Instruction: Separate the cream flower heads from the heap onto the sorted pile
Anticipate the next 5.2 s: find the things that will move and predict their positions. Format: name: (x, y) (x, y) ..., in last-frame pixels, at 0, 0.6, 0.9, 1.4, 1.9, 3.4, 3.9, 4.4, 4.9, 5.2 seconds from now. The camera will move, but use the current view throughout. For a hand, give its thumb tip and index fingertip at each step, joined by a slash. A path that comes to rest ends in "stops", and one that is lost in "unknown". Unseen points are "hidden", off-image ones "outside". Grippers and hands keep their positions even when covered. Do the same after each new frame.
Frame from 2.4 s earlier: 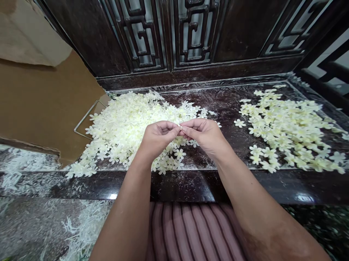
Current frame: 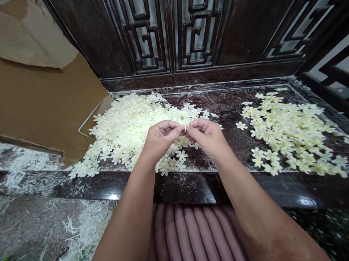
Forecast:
cream flower head: (185, 130) (183, 128) (185, 129) (194, 129) (195, 128) (187, 128) (187, 129) (185, 130) (193, 130) (195, 131)
left hand: (184, 130)/(183, 130) (181, 130)/(182, 129) (180, 129)/(180, 131) (180, 127)/(182, 125) (179, 126)/(182, 123) (182, 127)/(187, 127) (182, 128)/(187, 128) (183, 130)/(186, 131) (185, 129)/(187, 121) (191, 134)/(195, 132)
right hand: (185, 129)/(187, 132) (185, 130)/(186, 134) (186, 131)/(190, 133) (194, 128)/(201, 126) (194, 126)/(194, 125) (184, 125)/(190, 128) (186, 128)/(190, 129) (184, 133)/(187, 133) (190, 115)/(191, 126) (191, 110)/(187, 124)

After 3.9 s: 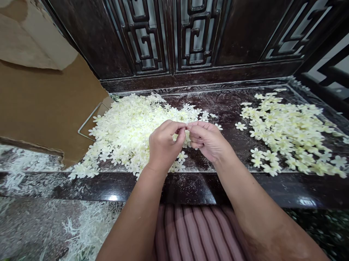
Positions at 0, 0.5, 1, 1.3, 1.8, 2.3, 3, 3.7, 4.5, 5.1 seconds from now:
cream flower head: (187, 130) (184, 131) (192, 131) (194, 132) (186, 130) (185, 126) (186, 127) (186, 128) (186, 129) (192, 127)
left hand: (181, 129)/(186, 129) (183, 131)/(185, 131) (185, 130)/(186, 121) (191, 135)/(194, 133) (181, 128)/(184, 122) (185, 128)/(186, 122) (185, 130)/(188, 125) (184, 130)/(187, 125) (186, 130)/(188, 126) (168, 121)/(171, 124)
right hand: (185, 129)/(189, 129) (184, 134)/(186, 134) (189, 116)/(190, 127) (190, 111)/(187, 125) (183, 130)/(189, 135) (185, 124)/(184, 128) (185, 127)/(187, 132) (183, 126)/(186, 131) (185, 130)/(187, 132) (193, 128)/(193, 129)

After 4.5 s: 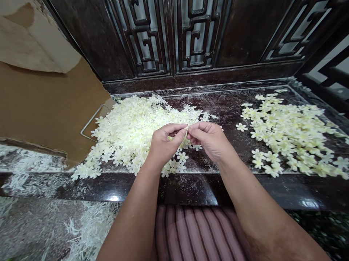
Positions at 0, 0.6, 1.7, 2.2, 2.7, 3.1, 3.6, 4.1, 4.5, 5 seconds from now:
left hand: (187, 132)/(189, 127) (169, 123)/(172, 125) (184, 131)/(190, 130) (184, 131)/(190, 129) (184, 131)/(190, 130) (184, 131)/(190, 129) (183, 130)/(186, 127) (183, 129)/(184, 127) (184, 131)/(186, 129) (183, 131)/(187, 129)
right hand: (186, 131)/(188, 133) (194, 129)/(193, 130) (183, 128)/(187, 134) (186, 128)/(188, 134) (184, 128)/(187, 134) stops

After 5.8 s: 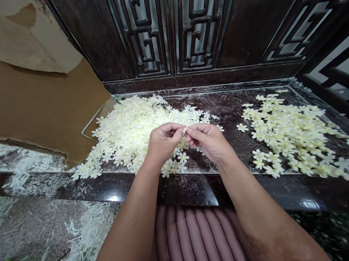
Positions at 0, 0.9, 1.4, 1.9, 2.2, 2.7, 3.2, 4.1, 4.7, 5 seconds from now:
cream flower head: (243, 128) (243, 128) (252, 126) (260, 125) (200, 128) (190, 130) (190, 135) (192, 132) stops
left hand: (183, 130)/(186, 128) (180, 129)/(180, 131) (154, 120)/(157, 116) (174, 126)/(179, 122) (201, 134)/(199, 124) (191, 133)/(192, 125) (190, 133)/(188, 132) stops
right hand: (181, 131)/(186, 135) (183, 135)/(186, 138) (231, 127)/(231, 124) (258, 125)/(255, 128) (203, 130)/(208, 129) (188, 133)/(193, 133) (189, 138)/(193, 140) (189, 134)/(193, 138) (190, 134)/(193, 136) (194, 136)/(196, 137)

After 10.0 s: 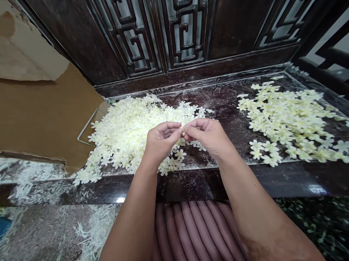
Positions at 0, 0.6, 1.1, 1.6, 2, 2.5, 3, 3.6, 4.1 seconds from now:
left hand: (186, 131)/(182, 127) (188, 132)/(182, 127) (185, 131)/(182, 127) (185, 131)/(182, 127) (185, 132)/(184, 128) (183, 133)/(186, 129) (183, 132)/(185, 132) (180, 131)/(181, 131) (173, 128)/(171, 128)

